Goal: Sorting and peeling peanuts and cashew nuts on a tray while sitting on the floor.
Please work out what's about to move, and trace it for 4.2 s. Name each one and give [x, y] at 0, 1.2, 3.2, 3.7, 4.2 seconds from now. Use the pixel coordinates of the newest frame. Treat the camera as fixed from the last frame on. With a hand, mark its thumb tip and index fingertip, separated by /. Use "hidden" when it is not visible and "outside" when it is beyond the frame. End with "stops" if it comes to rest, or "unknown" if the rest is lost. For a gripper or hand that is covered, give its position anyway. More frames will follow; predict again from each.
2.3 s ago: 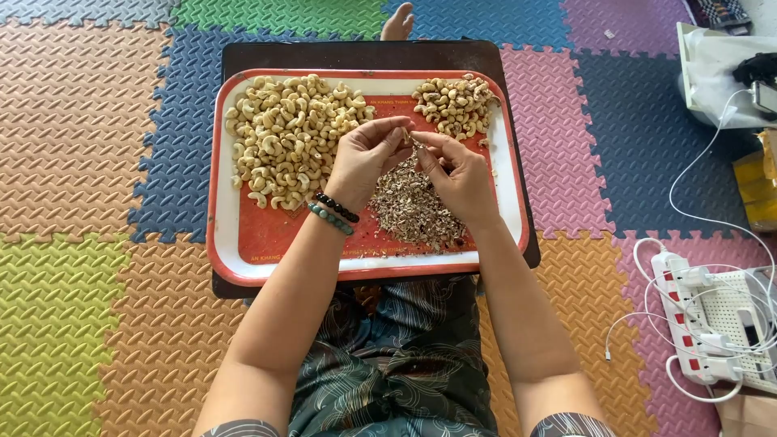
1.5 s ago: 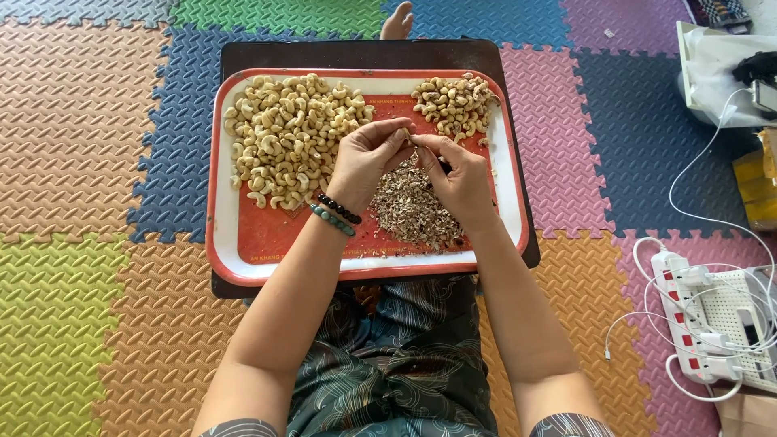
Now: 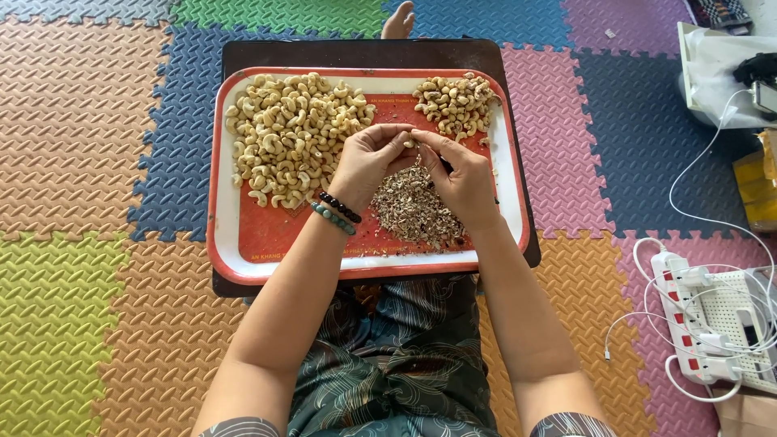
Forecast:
left hand: [403, 133]/[407, 128] [400, 127]/[404, 135] [420, 142]/[431, 136] [433, 149]/[437, 141] [422, 136]/[414, 118]

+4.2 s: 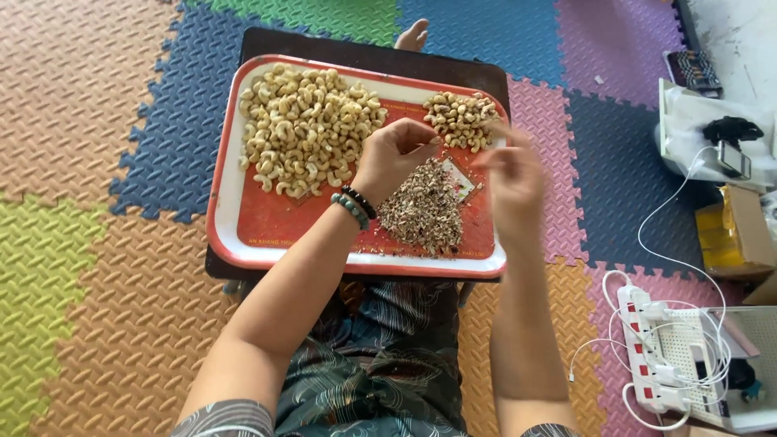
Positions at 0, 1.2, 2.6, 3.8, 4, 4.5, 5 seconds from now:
small black peeling knife: hidden [455, 165] [459, 168] [466, 168] [480, 163] [511, 158] [474, 162]
left hand: [437, 148]/[432, 131] [425, 147]/[420, 141] [428, 143]/[419, 139] [423, 143]/[427, 139] [419, 142]/[427, 131] [352, 108]/[333, 90] [440, 165]/[439, 148]
right hand: [501, 160]/[491, 142] [431, 145]/[427, 131] [437, 149]/[434, 136] [446, 147]/[440, 136] [466, 141]/[471, 116] [500, 159]/[512, 125] [447, 159]/[462, 122]

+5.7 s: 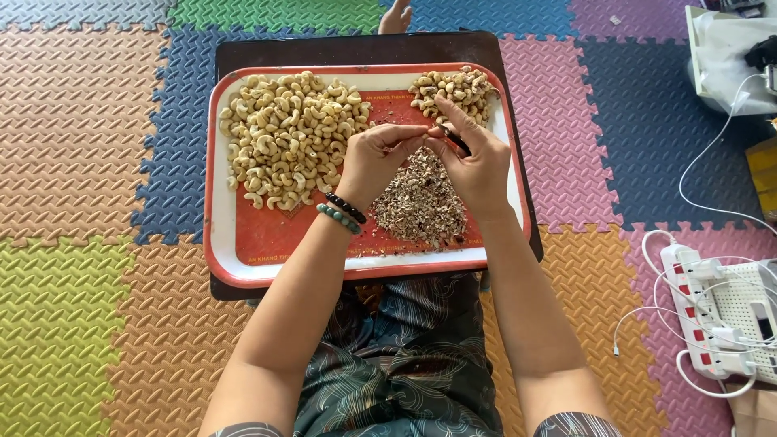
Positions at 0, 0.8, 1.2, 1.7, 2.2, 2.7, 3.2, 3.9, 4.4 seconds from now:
small black peeling knife: [458, 142] [473, 139] [472, 137] [468, 138] [473, 138] [475, 137] [467, 138] stops
left hand: [420, 140]/[421, 129] [416, 135]/[420, 134] [421, 137]/[422, 126] [422, 142]/[425, 133] [421, 136]/[421, 131] [417, 133]/[420, 124] [421, 131]/[421, 129] [411, 129]/[419, 126] [390, 149]/[394, 148]
right hand: [425, 141]/[440, 98] [425, 141]/[453, 92] [434, 137]/[459, 90] [426, 142]/[464, 81] [424, 144]/[451, 94] [431, 139]/[460, 89] [420, 137]/[450, 89] [424, 136]/[455, 84] [443, 129]/[463, 86]

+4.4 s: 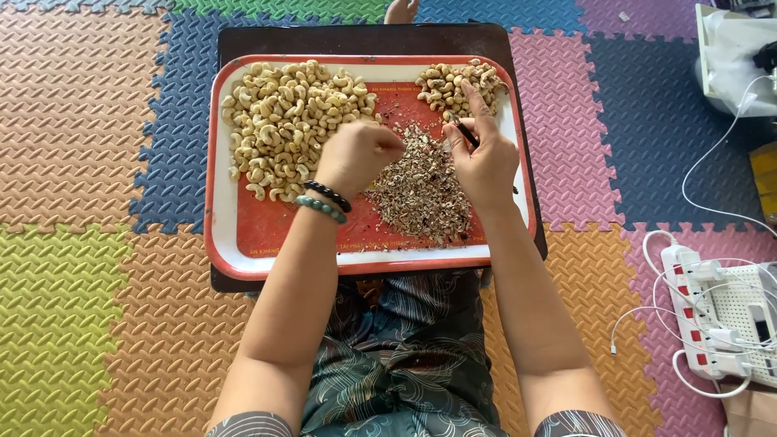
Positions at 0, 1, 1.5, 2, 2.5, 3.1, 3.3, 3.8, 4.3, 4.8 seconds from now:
small black peeling knife: [469, 136] [465, 137] [463, 145] [461, 147] [462, 154] [457, 159] [457, 157] [459, 158] [457, 156] [486, 176]
left hand: [394, 148]/[399, 146] [407, 155]/[405, 156] [416, 132]/[417, 133] [422, 140]/[421, 137] [414, 125]/[413, 115] [423, 134]/[417, 123] [423, 134]/[417, 124] [417, 141]/[415, 136] [415, 143]/[411, 137] [408, 145]/[399, 137]
right hand: [448, 128]/[470, 85] [441, 131]/[462, 86] [420, 148]/[450, 93] [422, 141]/[443, 98] [431, 137]/[432, 111] [426, 137]/[424, 112] [427, 136]/[422, 117] [428, 139]/[424, 125] [427, 141]/[423, 125] [424, 143]/[417, 134]

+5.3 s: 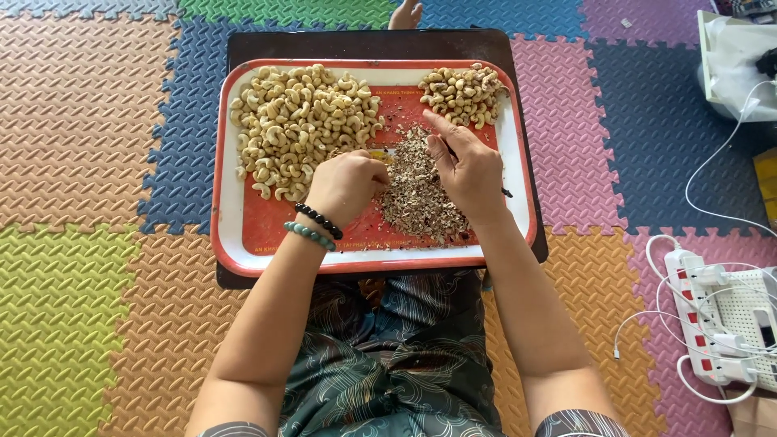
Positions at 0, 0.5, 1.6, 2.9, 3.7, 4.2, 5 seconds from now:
small black peeling knife: [467, 163] [462, 147] [468, 141] [465, 143] [465, 145] [470, 141] [466, 149]
left hand: [380, 184]/[384, 184] [423, 148]/[419, 134] [425, 148]/[425, 137] [420, 143]/[418, 138] [417, 141]/[416, 138] [418, 139]/[420, 132] [411, 130]/[413, 132]
right hand: [429, 139]/[423, 114] [432, 140]/[458, 90] [426, 141]/[465, 84] [425, 146]/[459, 87] [426, 145]/[453, 93] [433, 138]/[459, 89] [436, 135]/[444, 96]

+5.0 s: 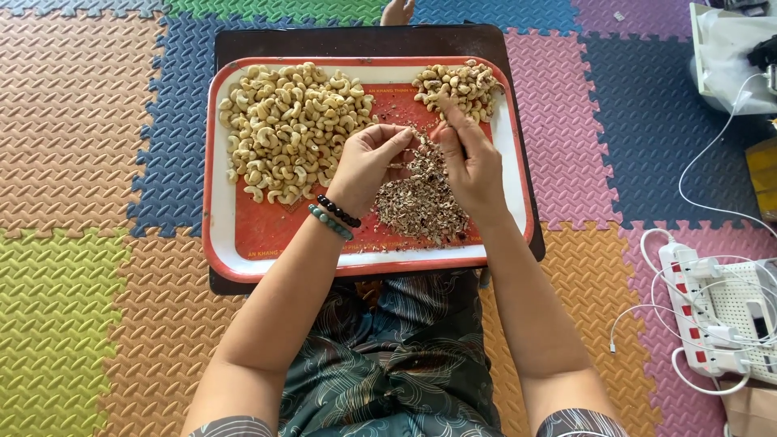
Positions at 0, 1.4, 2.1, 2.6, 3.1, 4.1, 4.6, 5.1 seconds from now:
small black peeling knife: [464, 149] [450, 159] [453, 158] [452, 160] [447, 162] [483, 122] [459, 135] [453, 156]
cashew nut with patchy skin: hidden hidden hidden hidden hidden [460, 135] [429, 141] [415, 129]
left hand: [407, 131]/[410, 132] [405, 129]/[411, 131] [406, 130]/[413, 131] [408, 132]/[408, 125] [408, 135]/[402, 118] [404, 138]/[404, 116] [426, 155]/[429, 122] [416, 140]/[412, 112]
right hand: [433, 135]/[441, 97] [419, 142]/[411, 122] [428, 139]/[418, 122] [421, 140]/[416, 126] [420, 141]/[412, 131] [461, 130]/[473, 78] [430, 142]/[451, 86] [422, 143]/[423, 114]

